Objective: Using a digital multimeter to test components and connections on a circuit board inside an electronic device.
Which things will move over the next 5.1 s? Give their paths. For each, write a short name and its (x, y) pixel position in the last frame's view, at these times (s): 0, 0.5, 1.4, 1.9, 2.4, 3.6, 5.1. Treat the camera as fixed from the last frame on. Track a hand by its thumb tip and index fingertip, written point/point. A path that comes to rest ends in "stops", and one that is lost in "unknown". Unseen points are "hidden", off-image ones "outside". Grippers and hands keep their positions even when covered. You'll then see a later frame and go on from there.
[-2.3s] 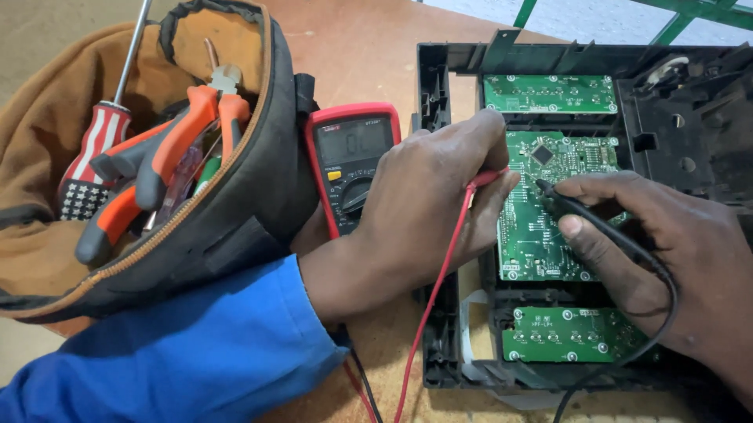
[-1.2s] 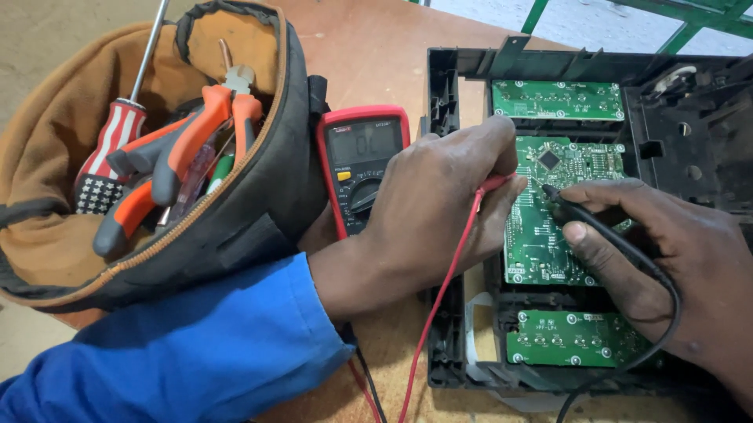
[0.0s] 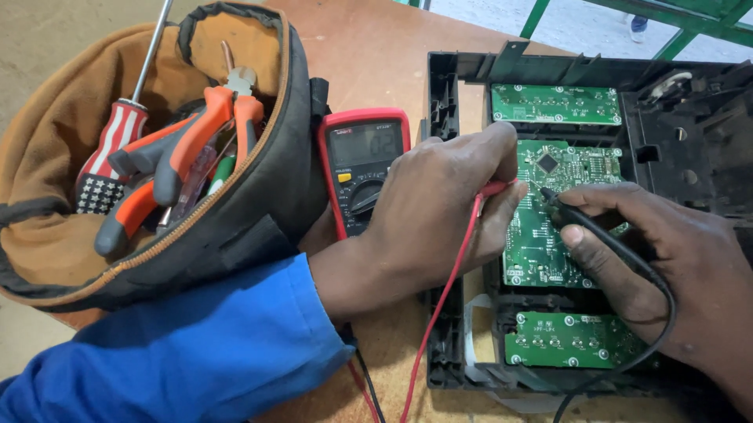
red multimeter probe: (494, 188) (493, 186) (494, 205) stops
left hand: (517, 188)/(499, 182) (515, 183)/(501, 177) (496, 207)/(501, 192) (495, 203)/(494, 194) (494, 200)/(497, 196) (497, 204)/(495, 198) (500, 204)/(498, 198)

